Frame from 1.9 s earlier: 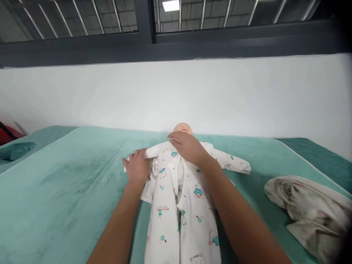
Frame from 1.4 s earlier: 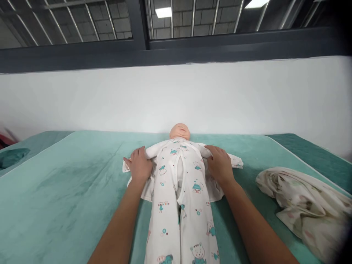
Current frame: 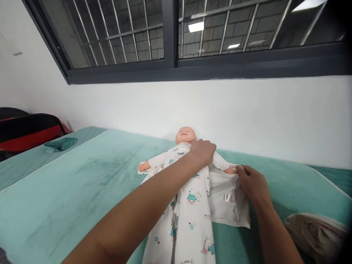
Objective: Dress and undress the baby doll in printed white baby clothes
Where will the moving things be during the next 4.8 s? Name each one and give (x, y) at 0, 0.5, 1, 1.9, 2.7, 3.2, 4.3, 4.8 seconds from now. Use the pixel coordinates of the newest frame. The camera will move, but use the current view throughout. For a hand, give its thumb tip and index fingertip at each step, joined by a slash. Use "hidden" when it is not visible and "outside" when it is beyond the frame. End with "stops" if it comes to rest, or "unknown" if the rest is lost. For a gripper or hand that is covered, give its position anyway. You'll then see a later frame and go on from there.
baby doll: (182, 155) (182, 157) (189, 169) stops
white baby pants with teal print: (187, 207) (187, 207) (187, 207) (179, 213) (179, 214) (176, 217) outside outside
white baby shirt with teal print: (227, 195) (225, 193) (207, 199) stops
left hand: (207, 156)/(211, 153) (208, 159)/(211, 154) (177, 158)/(179, 156) (181, 166)/(177, 163) (168, 198)/(171, 179) (168, 175)/(168, 171) outside/(160, 217) outside/(166, 248)
right hand: (238, 167)/(234, 169) (246, 172)/(246, 163) (210, 165)/(207, 159) (196, 171)/(201, 170) (205, 200)/(205, 186) (205, 195)/(212, 206) outside/(204, 242) outside

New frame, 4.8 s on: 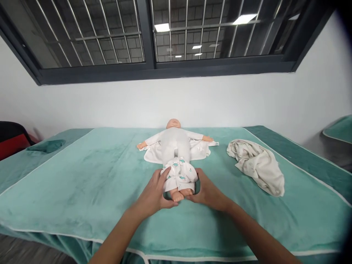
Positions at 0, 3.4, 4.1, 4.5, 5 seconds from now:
baby doll: (175, 145) (175, 145) (172, 145) (133, 138) (122, 138)
white baby pants with teal print: (179, 175) (139, 165) stops
left hand: (176, 205)/(171, 168) (157, 171)/(155, 160) (164, 144)/(163, 142) (119, 139)/(124, 139) (109, 158)/(117, 147)
right hand: (187, 196)/(189, 175) (198, 184)/(192, 181) (174, 125)/(176, 133) (141, 123)/(144, 127) (162, 134)/(165, 139)

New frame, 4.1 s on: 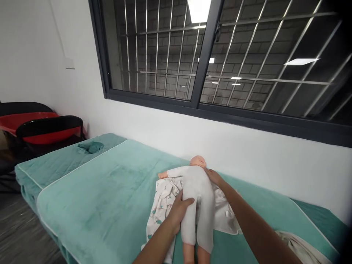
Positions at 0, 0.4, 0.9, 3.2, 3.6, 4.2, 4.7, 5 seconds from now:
baby doll: (197, 189) (161, 166) (152, 165) stops
white baby shirt with beige print: outside outside outside outside outside outside (228, 260) (235, 257)
left hand: (195, 198)/(191, 188) (153, 173)/(155, 170) (137, 185)/(146, 175) unknown
right hand: (205, 167)/(205, 174) (172, 152)/(173, 156) (189, 170)/(191, 176) unknown

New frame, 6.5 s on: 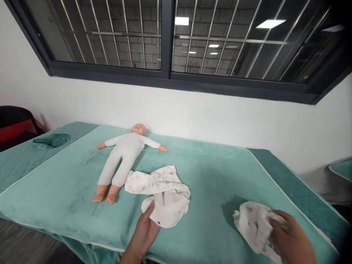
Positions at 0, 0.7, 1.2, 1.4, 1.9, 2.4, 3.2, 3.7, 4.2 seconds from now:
white baby shirt with beige print: (164, 194) (167, 205) (168, 208) (167, 206) (179, 202) (196, 182) (189, 194) (186, 182) (185, 180)
crumpled cream baby pants: (248, 217) (280, 229) stops
left hand: (154, 202)/(159, 190) (157, 203)/(162, 190) (155, 175)/(160, 170) (164, 167)/(169, 161) (185, 161)/(194, 156) (160, 160)/(166, 159) (174, 172)/(178, 167) (174, 163)/(171, 157) (177, 162)/(174, 156)

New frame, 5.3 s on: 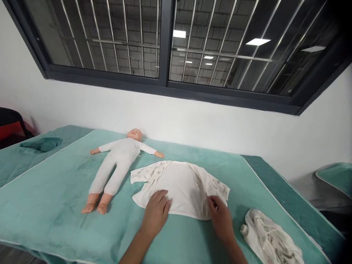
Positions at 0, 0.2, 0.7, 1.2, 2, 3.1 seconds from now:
left hand: (169, 201)/(169, 206) (168, 201)/(169, 205) (168, 200)/(169, 202) (168, 200)/(169, 204) (168, 200)/(168, 204) (145, 182)/(146, 175)
right hand: (209, 198)/(208, 201) (224, 188)/(227, 187) (229, 183)/(233, 182) (234, 186)/(235, 184) (229, 188)/(230, 183) (219, 187)/(221, 181)

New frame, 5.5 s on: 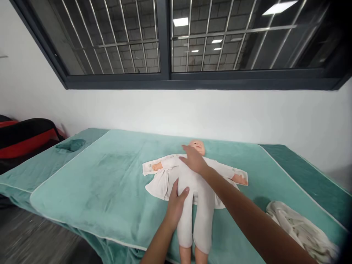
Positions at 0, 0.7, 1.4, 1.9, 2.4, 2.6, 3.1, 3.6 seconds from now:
baby doll: (194, 181) (198, 186) (201, 186) (203, 189) (206, 190) (195, 189) stops
white baby shirt with beige print: (169, 178) (174, 183) (175, 182) (176, 184) (179, 183) (169, 169) (176, 168) (178, 175)
left hand: (187, 186)/(181, 177) (167, 173)/(169, 168) (175, 156)/(177, 159) (177, 158)/(176, 166) (187, 152)/(187, 157) (189, 149)/(188, 155) (196, 164)/(196, 171) (148, 173)/(153, 164)
right hand: (183, 156)/(184, 146) (178, 162)/(176, 156) (176, 163)/(177, 161) (216, 167)/(216, 166) (211, 167)/(219, 164) (202, 168)/(209, 161) (207, 174)/(207, 168) (207, 173)/(206, 170)

